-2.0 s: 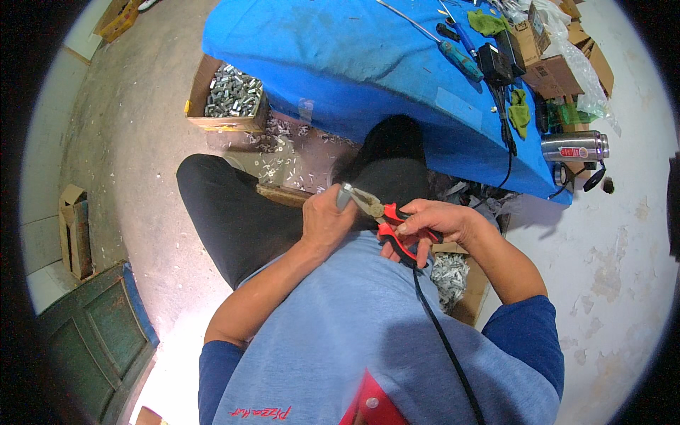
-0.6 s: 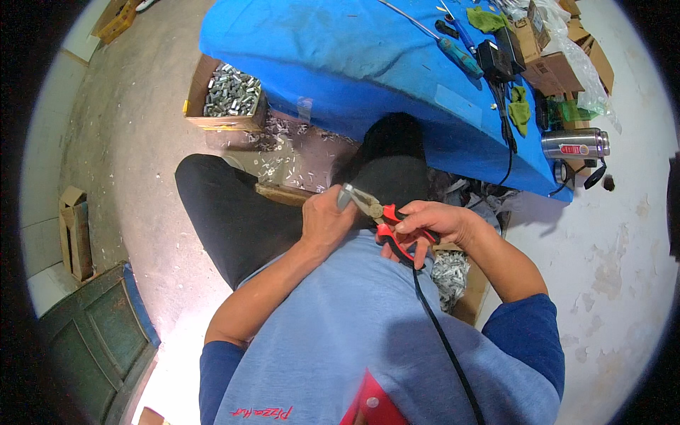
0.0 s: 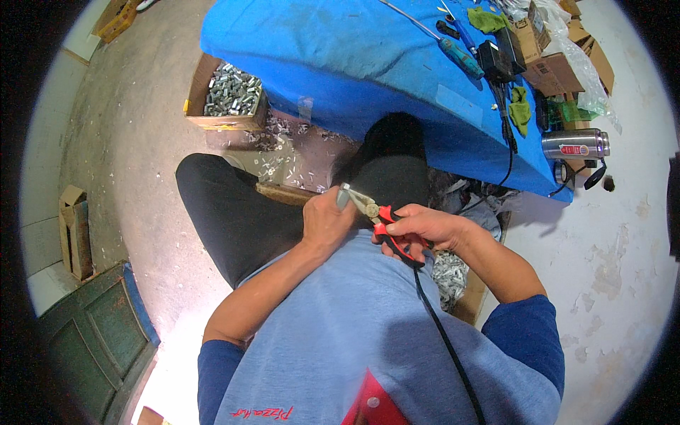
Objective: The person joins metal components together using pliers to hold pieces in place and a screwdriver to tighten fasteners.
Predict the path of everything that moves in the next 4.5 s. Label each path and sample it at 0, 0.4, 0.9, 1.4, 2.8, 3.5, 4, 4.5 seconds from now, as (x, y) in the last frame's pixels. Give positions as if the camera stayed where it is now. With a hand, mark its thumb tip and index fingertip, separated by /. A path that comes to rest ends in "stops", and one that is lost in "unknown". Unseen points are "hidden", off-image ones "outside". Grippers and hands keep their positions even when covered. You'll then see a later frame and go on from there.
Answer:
red and black pliers: (386, 223) (378, 207) (400, 190) (391, 216) (372, 182) (372, 177) (367, 179) (367, 173)
small metal sleeve: (342, 197) (338, 189) (342, 194) (344, 197) (352, 212) (350, 207) (352, 207) (345, 201)
left hand: (352, 198)/(344, 199) (346, 193)/(341, 198) (363, 198)/(354, 211) (362, 204)/(354, 213) (373, 220)/(359, 227) (366, 212)/(349, 227) (370, 213)/(355, 226) (360, 205)/(353, 220)
right hand: (388, 229)/(380, 241) (376, 220)/(383, 218) (394, 212)/(388, 199) (395, 238)/(377, 231) (357, 199)/(360, 189) (357, 195)/(357, 189) stops

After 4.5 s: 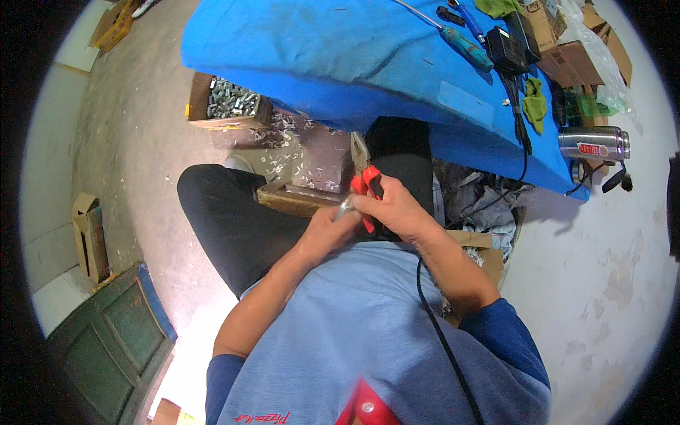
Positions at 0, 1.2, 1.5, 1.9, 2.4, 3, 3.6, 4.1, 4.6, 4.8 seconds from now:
red and black pliers: (367, 180) (389, 231) (394, 230) (394, 229) (398, 230) (399, 231) (398, 231) (396, 227) (415, 192) (401, 207)
left hand: (360, 213)/(353, 229) (358, 212)/(362, 219) (358, 216)/(359, 214) (360, 215)/(353, 212) (362, 214)/(356, 210) (363, 216)/(357, 213) (363, 215)/(353, 214) (362, 216)/(354, 214) (361, 209)/(350, 225) (360, 209)/(352, 225)
right hand: (355, 201)/(354, 196) (415, 255)/(388, 246) (412, 247)/(393, 243) (410, 246)/(392, 243) (413, 249)/(399, 245) (418, 253)/(400, 248) (412, 249)/(400, 249) (396, 247)/(395, 245) (412, 213)/(414, 203) (405, 230)/(404, 217)

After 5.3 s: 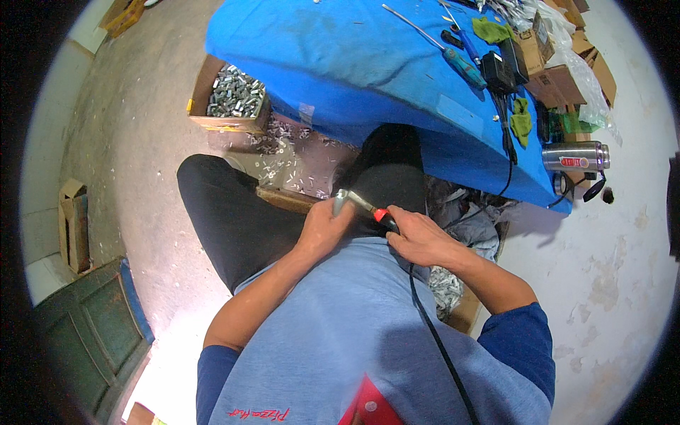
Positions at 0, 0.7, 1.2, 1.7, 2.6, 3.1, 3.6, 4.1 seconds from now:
red and black pliers: (380, 216) (377, 212) (377, 213) (375, 215) (371, 212) (373, 212) (367, 210) (371, 215)
right hand: (391, 235)/(393, 219) (393, 230)/(392, 210) (390, 233)/(387, 215) (385, 233)/(382, 214) (388, 232)/(383, 212) (388, 230)/(387, 214) (384, 227)/(383, 212) (387, 233)/(375, 209)

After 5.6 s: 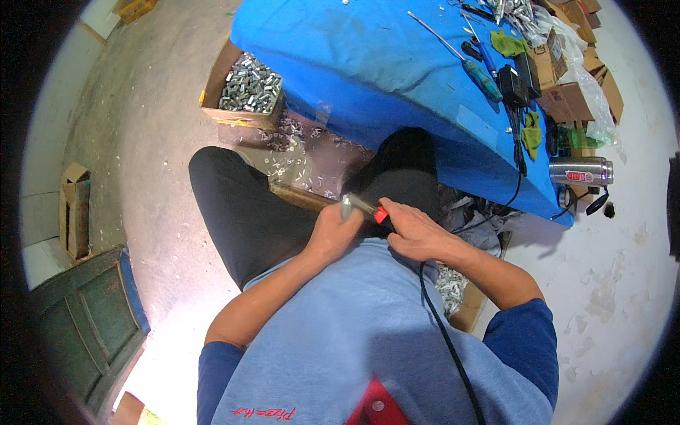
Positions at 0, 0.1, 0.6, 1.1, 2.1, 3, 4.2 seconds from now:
red and black pliers: (379, 215) (379, 215) (380, 221) (383, 220) (383, 220) (386, 219) (476, 110)
left hand: (357, 210)/(352, 223) (358, 210)/(352, 223) (355, 217)/(350, 224) (359, 216)/(355, 226) (364, 219)/(361, 229) (362, 216)/(357, 229) (374, 225)/(361, 232)
right hand: (395, 236)/(387, 200) (393, 234)/(383, 201) (392, 236)/(376, 208) (395, 234)/(380, 204) (394, 235)/(382, 205) (397, 235)/(384, 201) (358, 209)/(354, 206)

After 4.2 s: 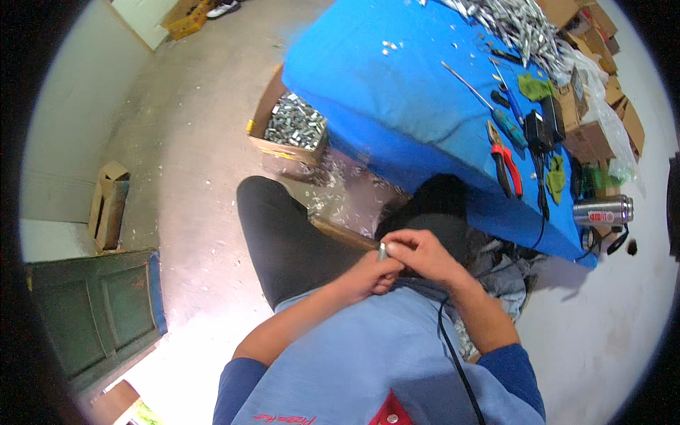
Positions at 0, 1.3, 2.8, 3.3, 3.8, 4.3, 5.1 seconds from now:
left hand: (402, 263)/(390, 269) (353, 234)/(348, 247) (378, 79)/(367, 86) stops
right hand: (390, 248)/(386, 245) (385, 165)/(383, 161) (435, 134)/(437, 123) (466, 122)/(466, 112) (499, 66)/(498, 68) (520, 61)/(524, 64) (516, 52)/(512, 55)

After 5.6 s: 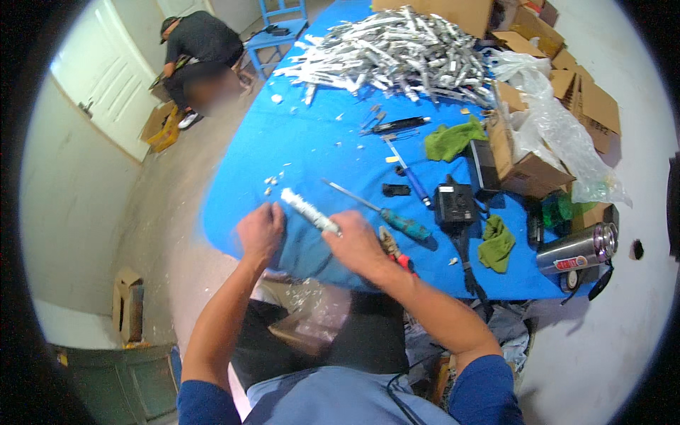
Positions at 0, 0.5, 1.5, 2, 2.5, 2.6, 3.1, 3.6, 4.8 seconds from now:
long white plastic and metal component: (311, 212) (312, 217) (318, 260) (325, 303) (322, 320) (320, 323) (348, 364) (350, 368) (339, 372)
left hand: (278, 206)/(270, 219) (279, 204)/(272, 219) (316, 273)/(324, 282) (331, 322)/(339, 326) (334, 335)/(345, 343) (334, 338)/(346, 347) (356, 369)/(353, 384) (347, 379)/(340, 388) (336, 378)/(330, 386)
right hand: (323, 232)/(331, 225) (325, 238)/(330, 222) (330, 295)/(338, 281) (333, 339)/(342, 330) (334, 357)/(342, 346) (332, 363)/(337, 349) (352, 364)/(345, 332) (358, 375)/(360, 355) (345, 382)/(349, 358)

